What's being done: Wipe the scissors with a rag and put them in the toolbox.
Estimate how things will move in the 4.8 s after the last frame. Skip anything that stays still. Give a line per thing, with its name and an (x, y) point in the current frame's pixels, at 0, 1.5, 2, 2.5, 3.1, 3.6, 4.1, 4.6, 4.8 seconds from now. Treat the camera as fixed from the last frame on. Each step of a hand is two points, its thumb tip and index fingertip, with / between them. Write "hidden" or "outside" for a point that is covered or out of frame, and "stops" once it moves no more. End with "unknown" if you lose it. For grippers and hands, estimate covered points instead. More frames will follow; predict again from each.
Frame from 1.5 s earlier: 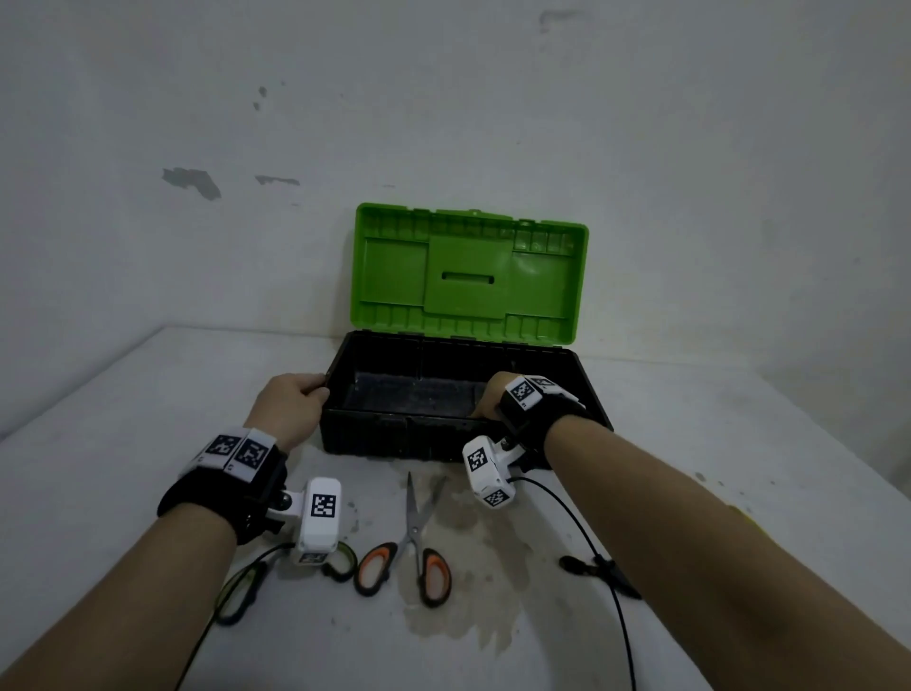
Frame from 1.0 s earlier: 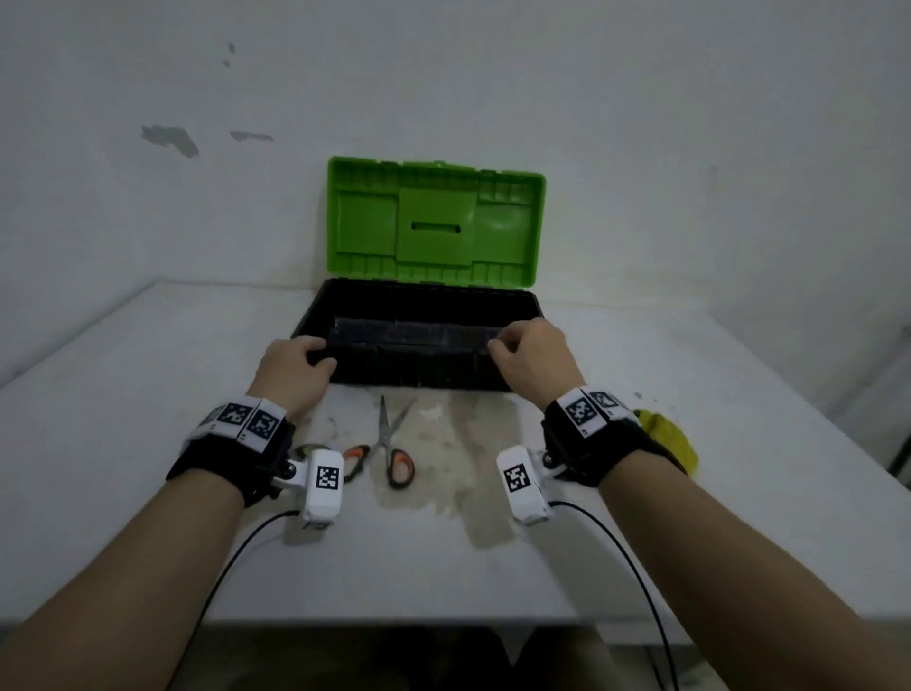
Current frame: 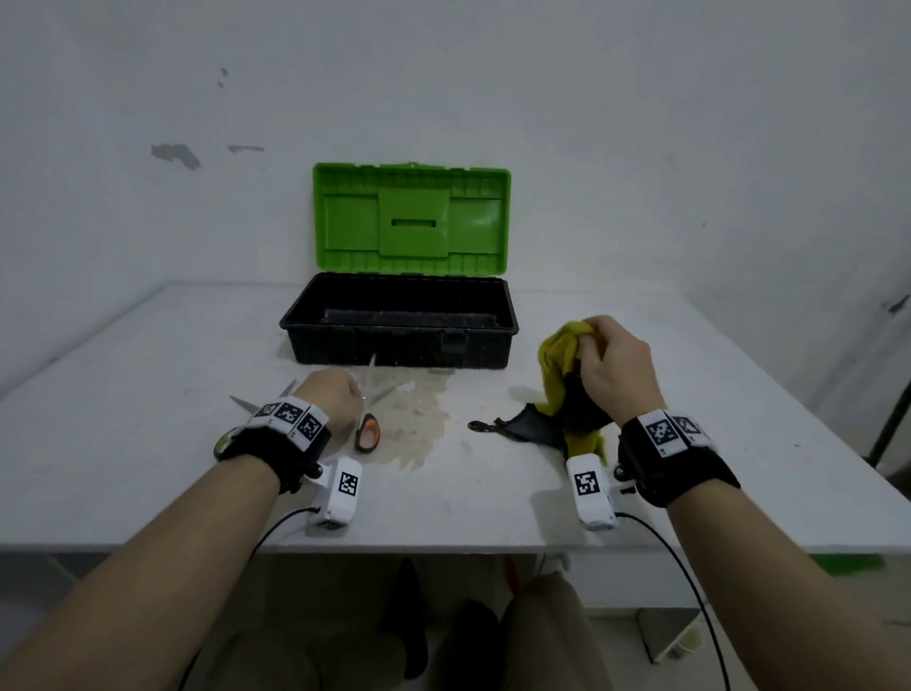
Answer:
orange-handled scissors: (364, 407) (461, 393) (460, 401) (458, 399) (455, 396) (456, 401) (460, 408) (454, 388) (452, 385)
yellow and black rag: (565, 395) (512, 443) (512, 429) (515, 422) (505, 439) (508, 447) (509, 439) (500, 441) (500, 439)
left hand: (360, 398)/(359, 407) (457, 390)/(454, 406) (458, 395)/(449, 414) (456, 395)/(448, 414) (452, 388)/(448, 404) (456, 399)/(446, 416) (449, 410)/(455, 405) (450, 382)/(448, 379) (447, 379)/(447, 371)
right hand: (590, 335)/(579, 334) (476, 397)/(468, 381) (501, 373)/(492, 363) (512, 359)/(502, 350) (486, 380)/(477, 373) (482, 394)/(472, 387) (495, 379)/(486, 372) (483, 384)/(475, 376) (479, 382)/(472, 374)

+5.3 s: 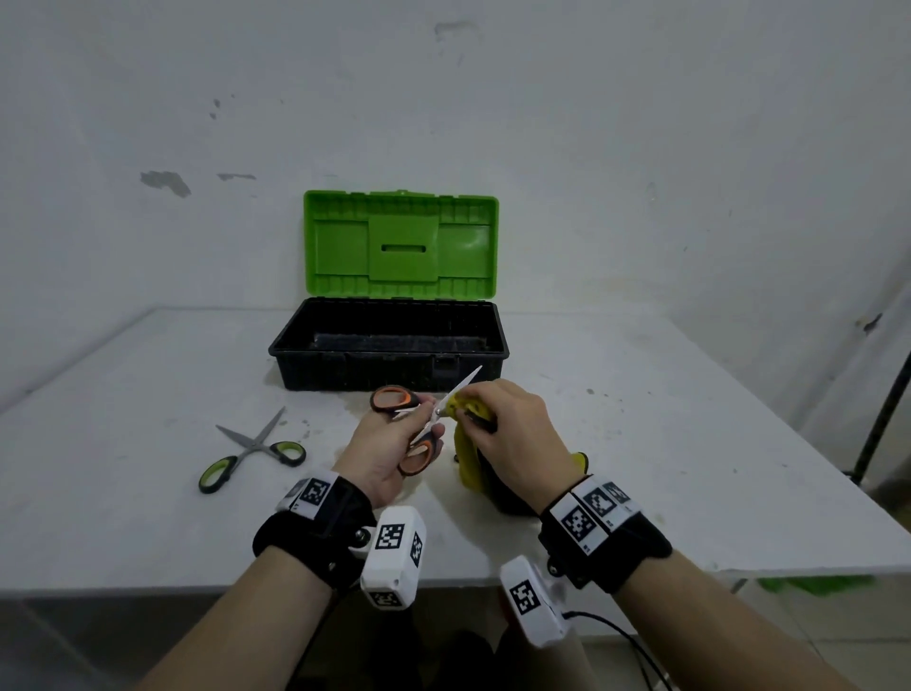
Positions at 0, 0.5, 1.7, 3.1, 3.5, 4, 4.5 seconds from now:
orange-handled scissors: (431, 416) (437, 418) (434, 423) (425, 434) (423, 433) (426, 437) (430, 428)
left hand: (433, 405)/(433, 401) (439, 413)/(439, 409) (448, 412)/(450, 411) (404, 394)/(424, 409) (400, 391)/(418, 407) (410, 393)/(432, 409) (421, 397)/(430, 405)
right hand: (462, 416)/(456, 400) (493, 389)/(484, 383) (465, 416)/(461, 414) (451, 423)/(452, 426) (447, 433)/(449, 432) (439, 434)/(441, 432) (455, 424)/(455, 424)

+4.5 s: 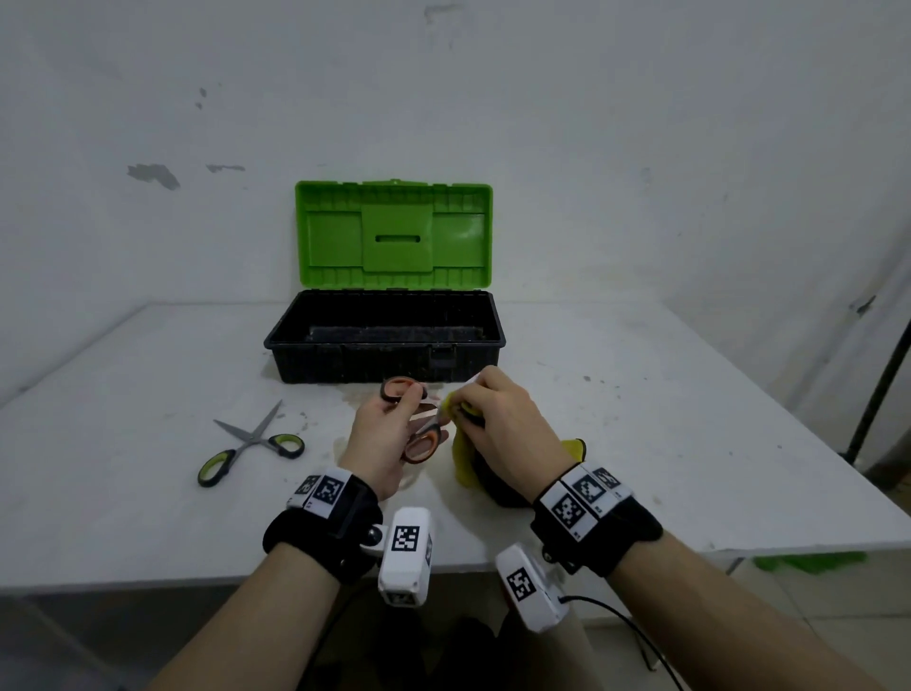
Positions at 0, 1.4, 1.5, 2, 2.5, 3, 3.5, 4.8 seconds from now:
orange-handled scissors: (428, 417) (442, 406) (446, 406) (450, 409) (452, 411) (451, 417) (443, 416) (470, 416)
yellow and black rag: (490, 460) (497, 461) (498, 463) (495, 455) (501, 471) (501, 473) (522, 450) (510, 463)
left hand: (418, 387)/(428, 394) (429, 375)/(447, 383) (430, 375)/(447, 382) (436, 378)/(451, 384) (425, 375)/(448, 379) (446, 412)/(459, 403) (445, 420)/(446, 413) (465, 411)/(465, 421)
right hand: (453, 412)/(453, 412) (459, 408)/(463, 405) (462, 408)/(463, 406) (471, 398)/(468, 391) (480, 409)/(474, 406) (471, 415)/(461, 410) (512, 393)/(509, 376) (501, 399)/(497, 404)

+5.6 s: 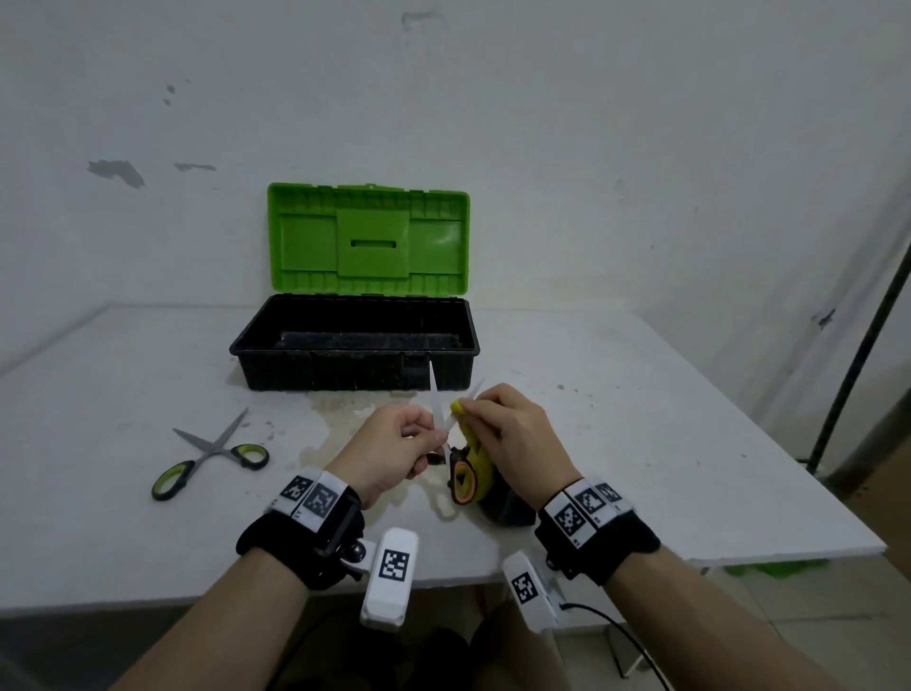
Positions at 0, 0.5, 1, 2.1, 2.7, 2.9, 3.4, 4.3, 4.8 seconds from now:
orange-handled scissors: (444, 435) (437, 440) (434, 437) (427, 455) (431, 466) (431, 471) (437, 475) (432, 455) (439, 444)
yellow and black rag: (492, 482) (490, 486) (488, 477) (503, 472) (493, 467) (488, 494) (488, 478) (496, 511) (491, 508)
left hand: (441, 433)/(435, 440) (439, 437)/(432, 445) (434, 435)/(435, 439) (429, 457)/(421, 454) (434, 466)/(425, 459) (433, 466)/(425, 461) (439, 476)/(429, 468) (427, 441)/(428, 449) (433, 437)/(432, 450)
right hand: (464, 414)/(459, 407) (461, 419)/(458, 418) (467, 409)/(462, 412) (484, 410)/(480, 402) (463, 394)/(460, 399) (436, 446)/(434, 453) (459, 411)/(457, 412) (434, 475)/(429, 477) (438, 457)/(433, 463)

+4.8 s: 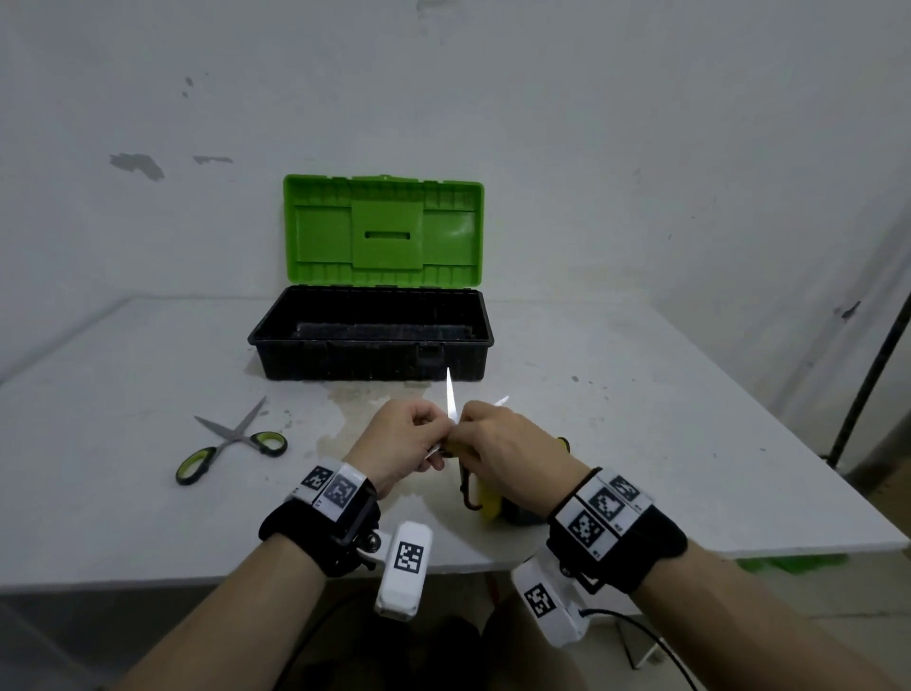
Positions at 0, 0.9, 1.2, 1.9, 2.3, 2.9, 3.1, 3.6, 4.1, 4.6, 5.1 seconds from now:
orange-handled scissors: (454, 433) (451, 427) (447, 429) (450, 418) (457, 418) (453, 416) (452, 411) (453, 407) (430, 396) (452, 393) (459, 365)
yellow and black rag: (507, 496) (493, 483) (498, 481) (498, 482) (496, 493) (497, 494) (527, 497) (494, 491) (528, 483) (542, 442) (537, 443)
left hand: (448, 426)/(448, 439) (450, 416)/(458, 425) (444, 420)/(447, 428) (451, 413)/(455, 423) (456, 411)/(458, 424) (452, 411)/(453, 422) (449, 405)/(451, 419) (450, 401)/(454, 410) (421, 387)/(427, 395) (443, 388)/(450, 395) (432, 366)/(442, 370)
right hand: (454, 446)/(449, 451) (463, 432)/(460, 436) (477, 416)/(465, 419) (462, 407)/(458, 403) (465, 426)/(461, 433) (463, 443)/(454, 442) (449, 466)/(439, 465) (462, 427)/(455, 431) (527, 406)/(524, 413) (522, 388)/(522, 379) (484, 390)/(480, 406)

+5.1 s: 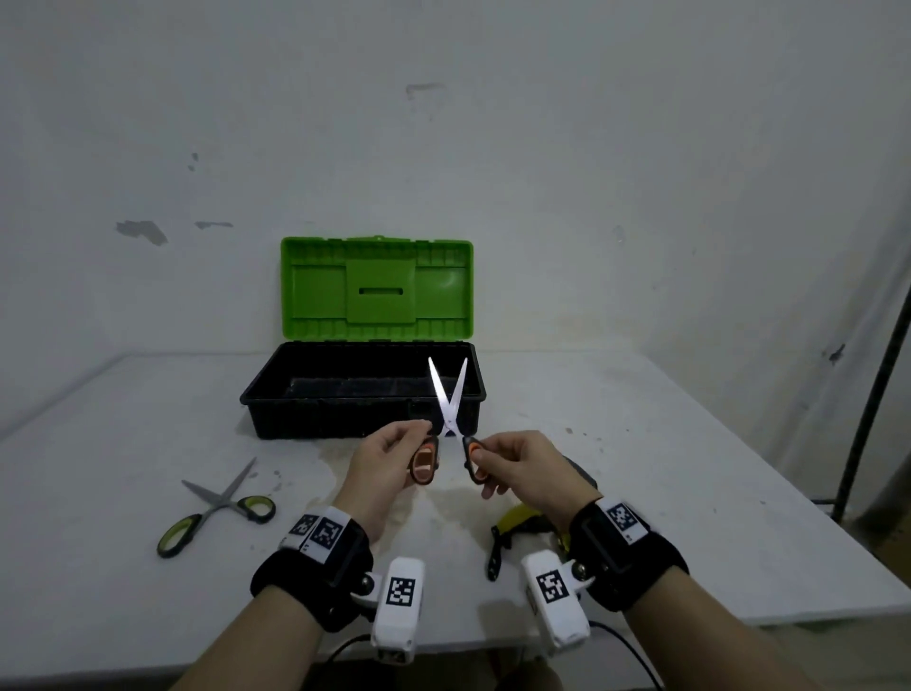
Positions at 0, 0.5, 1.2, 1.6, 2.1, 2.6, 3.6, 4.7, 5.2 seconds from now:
orange-handled scissors: (450, 425) (423, 423) (391, 347) (351, 384) hidden hidden hidden hidden hidden
green-handled scissors: (219, 503) (219, 503) (219, 503) (219, 503) (219, 503) (219, 503) (261, 465) (452, 464) (456, 471)
yellow and black rag: (538, 513) (538, 513) (538, 513) (538, 513) (538, 513) (538, 513) (537, 502) (499, 534) (519, 494)
left hand: (423, 425)/(433, 430) (407, 449)/(410, 445) (288, 350)/(295, 352) (255, 392)/(251, 389) (254, 394)/(251, 389) (227, 435)/(229, 436) (245, 478)/(249, 490) (452, 461)/(450, 483) (453, 469)/(450, 492)
right hand: (475, 450)/(471, 467) (438, 442)/(439, 451) (384, 347)/(411, 367) (347, 382)/(367, 377) (340, 407)/(356, 402) (377, 384)/(386, 385) (537, 436)/(539, 438) (461, 470)/(455, 455) (513, 420)/(507, 416)

